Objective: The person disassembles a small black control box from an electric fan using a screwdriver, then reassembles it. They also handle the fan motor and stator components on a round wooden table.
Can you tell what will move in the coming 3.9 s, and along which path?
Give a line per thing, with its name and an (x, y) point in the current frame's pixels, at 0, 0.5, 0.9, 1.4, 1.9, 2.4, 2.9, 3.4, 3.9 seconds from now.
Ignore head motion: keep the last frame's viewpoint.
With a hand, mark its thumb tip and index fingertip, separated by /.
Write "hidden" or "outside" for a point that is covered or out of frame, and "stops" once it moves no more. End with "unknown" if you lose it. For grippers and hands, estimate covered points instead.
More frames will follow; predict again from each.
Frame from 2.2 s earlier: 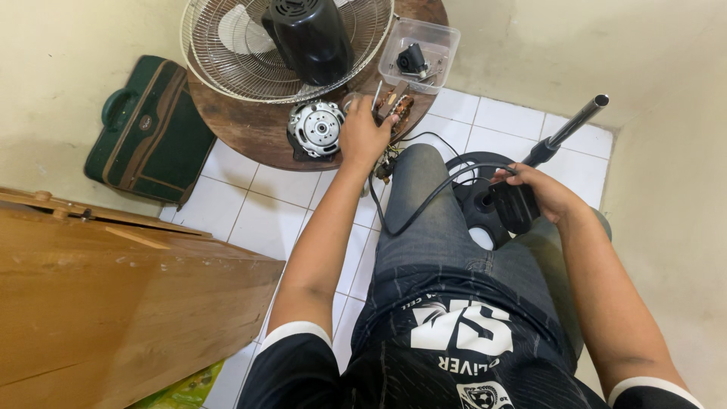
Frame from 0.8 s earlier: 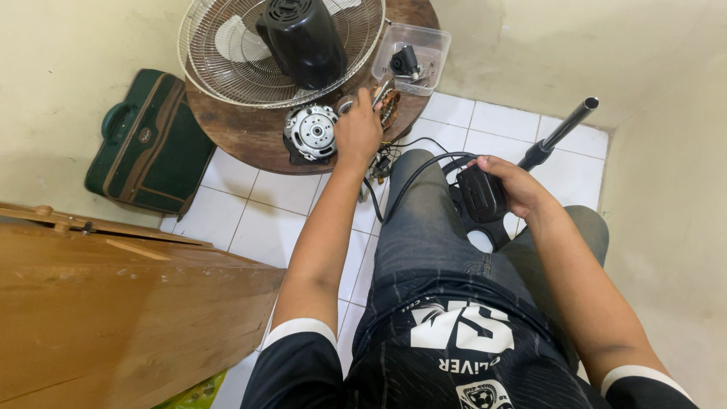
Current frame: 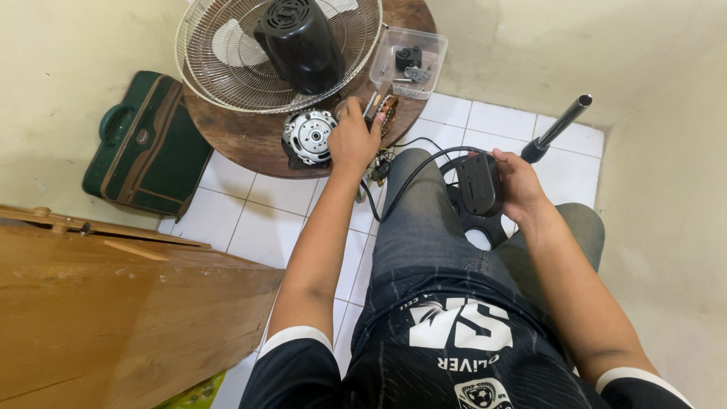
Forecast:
black control box with cable: (478, 184) (489, 188) (502, 185) (505, 188) (520, 177) (533, 155) (550, 131) (554, 135) (555, 137)
black-handled screwdriver: (373, 111) (408, 155) (463, 182) (468, 176) (466, 179) (498, 150) (521, 122) (516, 127) (508, 125)
left hand: (381, 114)/(358, 105) (414, 157)/(416, 140) (466, 189)/(469, 174) (470, 181)/(471, 167) (468, 185)/(469, 170) (497, 164)/(500, 154) (511, 139)/(517, 124) (516, 140)/(507, 129) (508, 136)/(493, 126)
right hand: (498, 153)/(470, 158) (507, 157)/(486, 144) (527, 158)/(511, 159) (519, 168)/(499, 154) (540, 161)/(531, 143) (540, 144)/(552, 113) (562, 117)/(579, 91) (557, 125)/(585, 100) (553, 129)/(585, 104)

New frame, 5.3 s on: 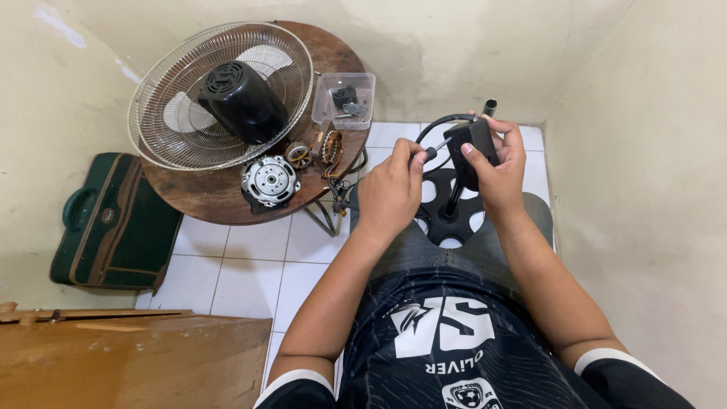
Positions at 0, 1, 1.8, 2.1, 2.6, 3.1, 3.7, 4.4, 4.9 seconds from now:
left hand: (423, 157)/(415, 155) (430, 152)/(424, 143) (441, 167)/(451, 135) (440, 149)/(423, 138) (434, 152)/(426, 138) (443, 153)/(442, 130) (437, 162)/(447, 132) (436, 151)/(431, 135) (436, 152)/(429, 134)
right hand: (465, 147)/(484, 122) (479, 140)/(498, 114) (482, 141)/(490, 118) (479, 140)/(489, 116) (478, 137)/(488, 113) (478, 135)/(474, 116) (476, 139)/(482, 117) stops

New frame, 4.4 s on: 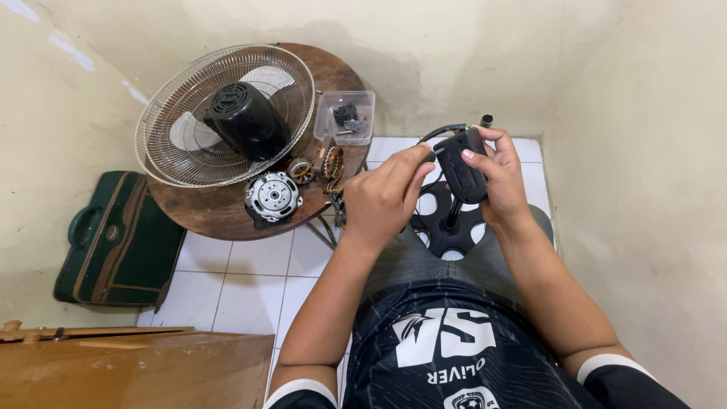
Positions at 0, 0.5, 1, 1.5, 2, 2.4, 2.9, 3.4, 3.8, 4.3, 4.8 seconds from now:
black control box with cable: (462, 166) (462, 165) (462, 164) (461, 167) (462, 171) (462, 172) (468, 151) (469, 148) (478, 143) (482, 140) (477, 146)
black-handled screwdriver: (426, 158) (424, 161) (421, 157) (415, 160) (428, 161) (416, 165) (428, 186) (450, 193) (451, 187) (443, 186) (449, 189)
left hand: (431, 165)/(425, 150) (431, 166)/(424, 149) (419, 164)/(420, 146) (418, 165)/(416, 149) (429, 175)/(428, 160) (419, 167)/(411, 158) (431, 186)/(423, 174) (455, 205)/(456, 191) (452, 200)/(450, 187) (446, 191)/(438, 183) (449, 196)/(455, 180)
right hand: (467, 152)/(475, 131) (466, 152)/(475, 131) (467, 151)/(477, 129) (459, 155)/(473, 132) (463, 162)/(466, 121) (470, 157)/(467, 123) (482, 131)/(478, 98) (480, 132)/(483, 94) (488, 125)/(499, 89) (490, 125)/(507, 91) (484, 125)/(496, 95)

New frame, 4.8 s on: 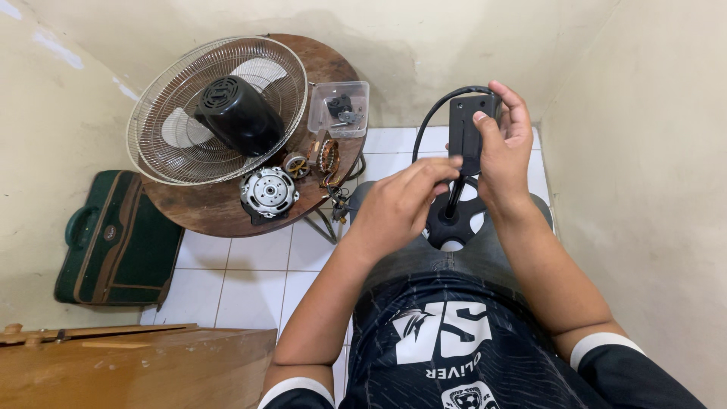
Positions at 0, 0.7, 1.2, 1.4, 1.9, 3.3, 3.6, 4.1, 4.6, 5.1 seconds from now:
left hand: (443, 187)/(448, 171) (448, 187)/(458, 159) (458, 179)/(434, 167) (443, 182)/(437, 156) (454, 185)/(434, 169) (449, 190)/(439, 181) (425, 189)/(437, 175) (432, 182)/(407, 192) (440, 188)/(426, 180) (435, 197)/(435, 178)

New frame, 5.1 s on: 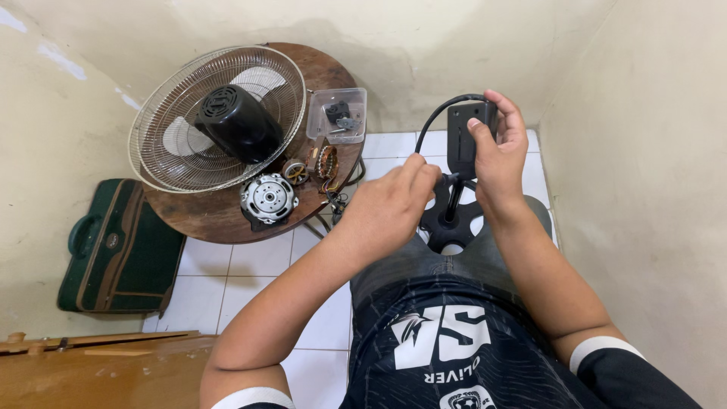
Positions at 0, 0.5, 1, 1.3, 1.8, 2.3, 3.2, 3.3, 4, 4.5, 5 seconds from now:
black-handled screwdriver: (438, 182) (429, 179) (431, 178) (428, 173) (428, 179) (424, 180) (424, 176) (427, 175) (429, 178) stops
left hand: (428, 198)/(428, 179) (446, 189)/(406, 181) (446, 192)/(427, 173) (434, 190)/(417, 165) (448, 186)/(427, 171) (445, 186)/(431, 168) (438, 180)/(416, 174) (437, 178)/(424, 168) (432, 182)/(418, 181) (425, 195)/(415, 176) (418, 194)/(420, 181)
right hand: (472, 121)/(486, 93) (468, 123)/(479, 94) (471, 116)/(479, 88) (468, 117)/(477, 89) (462, 120)/(472, 91) (464, 122)/(471, 94) (461, 117)/(473, 89) (460, 121)/(471, 91) (463, 121)/(477, 90) (465, 120)/(479, 92) (464, 125)/(480, 96)

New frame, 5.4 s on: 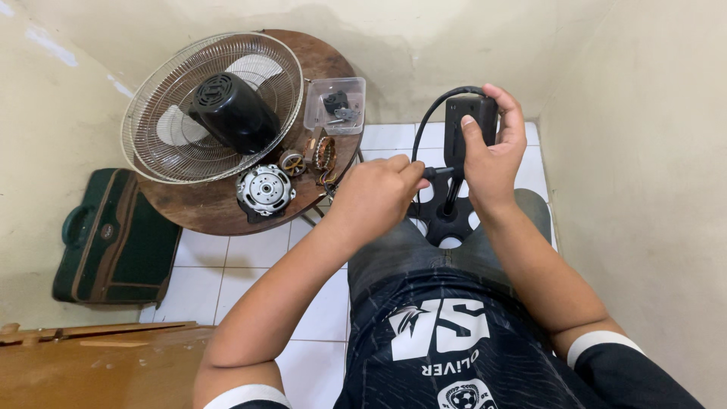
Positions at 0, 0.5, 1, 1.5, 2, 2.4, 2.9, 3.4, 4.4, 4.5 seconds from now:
black-handled screwdriver: (429, 174) (433, 176) (430, 173) (447, 174) (444, 174) (445, 177) (447, 175) (446, 175) (429, 176) (434, 176)
left hand: (428, 185)/(416, 178) (431, 181)/(408, 182) (440, 184)/(428, 162) (430, 196)/(443, 183) (441, 190)/(440, 177) (438, 190)/(439, 169) (432, 193)/(439, 176) (434, 192)/(434, 172) (428, 189)/(417, 174) (431, 187)/(420, 178)
right hand: (466, 119)/(484, 89) (465, 120)/(483, 89) (472, 115)/(491, 87) stops

